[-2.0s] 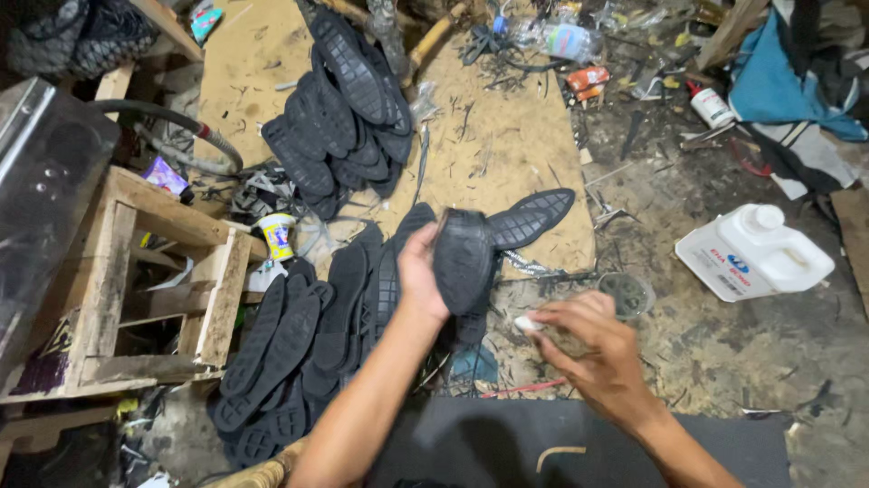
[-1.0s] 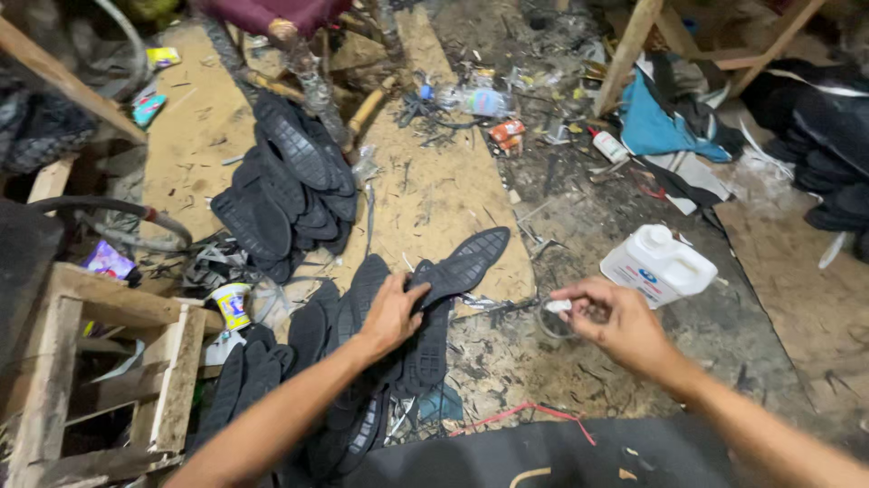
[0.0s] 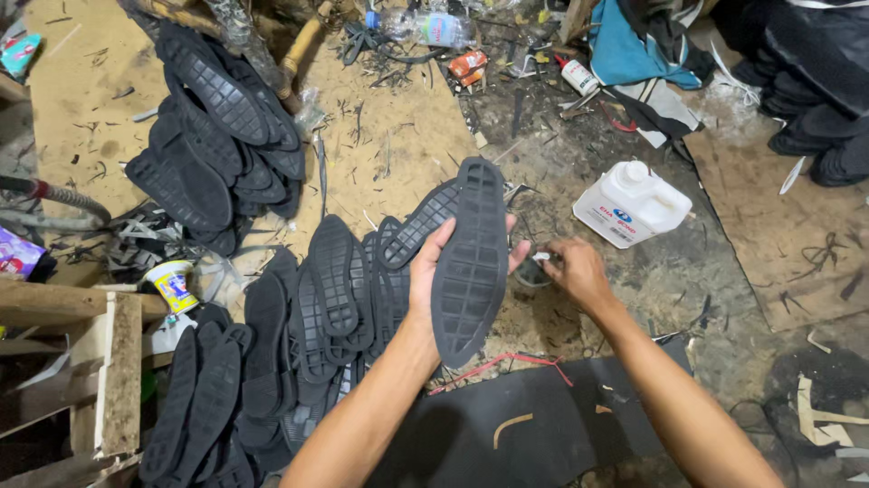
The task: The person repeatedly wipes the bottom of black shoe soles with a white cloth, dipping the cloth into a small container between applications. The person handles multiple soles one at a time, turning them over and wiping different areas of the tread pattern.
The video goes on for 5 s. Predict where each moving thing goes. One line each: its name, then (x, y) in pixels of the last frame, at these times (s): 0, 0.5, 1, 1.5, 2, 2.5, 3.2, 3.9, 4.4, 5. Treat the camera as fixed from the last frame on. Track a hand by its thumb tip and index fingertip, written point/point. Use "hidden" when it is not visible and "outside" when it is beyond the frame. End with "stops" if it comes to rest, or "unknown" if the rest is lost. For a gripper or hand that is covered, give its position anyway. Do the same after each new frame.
small white cloth wad: (540, 256) (546, 229) (493, 226) (456, 280) (443, 307) (458, 295) (488, 255) (539, 259) (504, 255) (502, 242)
black shoe sole: (471, 260) (467, 258) (480, 261) (466, 246) (429, 241) (425, 242) (433, 245) (445, 274) (442, 263) (446, 275)
left hand: (450, 225)/(488, 216) (449, 222)/(473, 182) (463, 232)/(478, 197) (444, 220)/(461, 191) (409, 200)/(439, 188) (399, 201)/(437, 185) (414, 203)/(464, 185) (438, 218)/(471, 185) (435, 220)/(457, 173) (439, 231)/(473, 180)
right hand: (543, 264)/(541, 249) (550, 233)/(550, 215) (499, 236)/(502, 210) (466, 296)/(465, 270) (456, 318)/(450, 298) (469, 301)/(466, 284) (503, 270)/(501, 247) (541, 266)/(536, 249) (514, 267)/(515, 244) (512, 250)/(508, 233)

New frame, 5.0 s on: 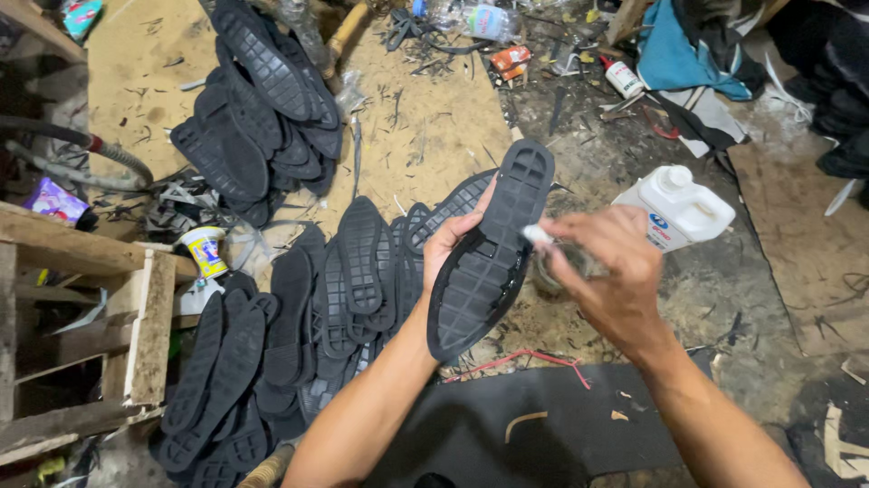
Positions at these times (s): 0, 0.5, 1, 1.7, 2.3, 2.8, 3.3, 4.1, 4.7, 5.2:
small white cloth wad: (536, 235) (561, 207) (578, 194) (587, 158) (536, 210) (513, 236) (512, 256) (471, 292) (483, 273) (529, 247)
black shoe sole: (490, 252) (501, 255) (507, 256) (528, 266) (515, 265) (507, 264) (494, 256) (473, 245) (489, 251) (257, 128)
left hand: (472, 219)/(510, 171) (474, 230)/(517, 178) (482, 235)/(532, 172) (500, 250)/(550, 193) (488, 208)/(540, 185) (452, 206)/(521, 191) (443, 194)/(515, 178) (425, 196)/(478, 179) (446, 200)/(502, 194) (232, 107)/(219, 110)
right hand: (545, 243)/(543, 225) (573, 224)/(573, 200) (591, 206)/(591, 185) (596, 170)/(606, 151) (548, 222)/(551, 199) (526, 250)/(524, 231) (529, 265)/(519, 246) (477, 318)/(473, 299) (495, 281)/(488, 262) (537, 260)/(535, 233)

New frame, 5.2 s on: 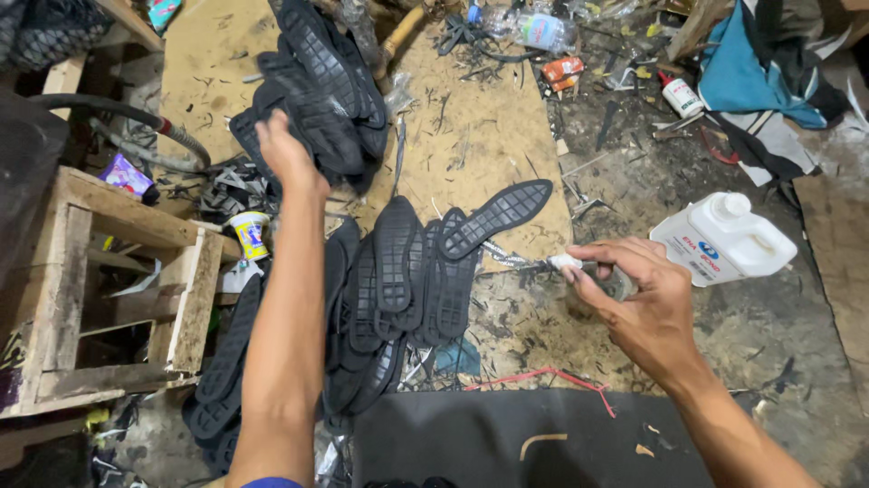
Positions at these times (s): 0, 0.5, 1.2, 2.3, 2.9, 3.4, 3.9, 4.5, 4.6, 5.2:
small white cloth wad: (565, 263) (604, 251) (598, 284) (537, 260) (511, 293) (519, 293) (521, 292) (496, 301) (493, 315) (624, 225)
black shoe sole: (310, 122) (283, 134) stops
black shoe sole: (497, 218) (499, 215) (507, 241) (554, 250) (525, 236) (500, 232) (501, 232) (519, 235) (511, 234) (487, 243)
left hand: (288, 101)/(276, 102) (473, 254)/(467, 219) (460, 201)/(509, 185) (523, 226)/(550, 197) (499, 203)/(533, 185) (475, 190)/(520, 181) (476, 190)/(522, 179) (495, 196)/(539, 189) (487, 193)/(530, 186) (468, 194)/(529, 200)
right hand: (571, 277)/(573, 249) (604, 255)/(609, 239) (597, 290)/(595, 275) (544, 270)/(549, 248) (525, 311)/(521, 286) (526, 308)/(523, 292) (530, 300)/(534, 286) (510, 319)/(506, 300) (511, 332)/(510, 314) (633, 244)/(639, 225)

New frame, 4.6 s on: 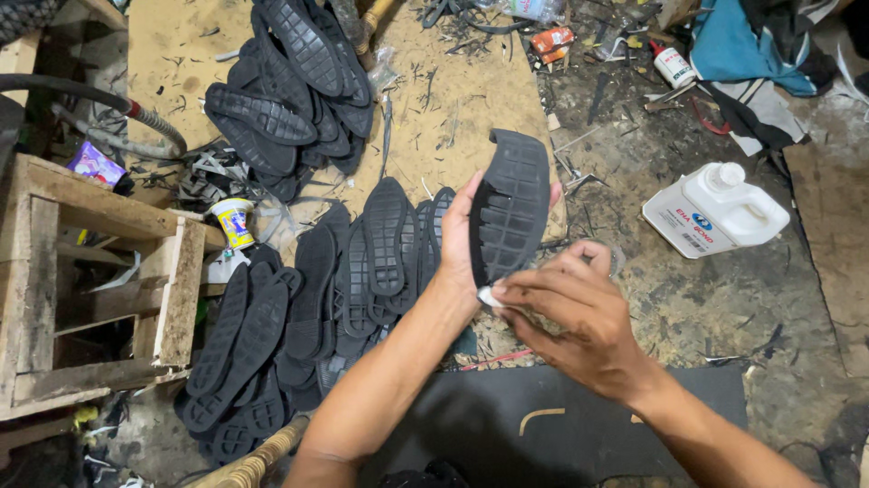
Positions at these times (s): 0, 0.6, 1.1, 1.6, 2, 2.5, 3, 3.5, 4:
small white cloth wad: (490, 296) (620, 199) (597, 259) (589, 231) (518, 276) (567, 236) (620, 170) (615, 170) (636, 167)
black shoe sole: (511, 210) (486, 218) (500, 217) (533, 253) (542, 254) (541, 267) (554, 279) (551, 280) (538, 269)
left hand: (479, 170)/(524, 162) (460, 172)/(524, 176) (466, 183)/(540, 161) (527, 214)/(546, 169) (534, 221)/(553, 171) (541, 229)/(563, 176) (549, 246)/(584, 188) (549, 245)/(587, 188) (534, 235)/(566, 181)
right hand: (509, 312)/(508, 294) (629, 218)/(635, 198) (596, 266)/(596, 252) (599, 248)/(607, 224) (529, 288)/(538, 271) (582, 247)/(585, 225) (625, 186)/(635, 162) (625, 186)/(635, 162) (645, 182)/(654, 158)

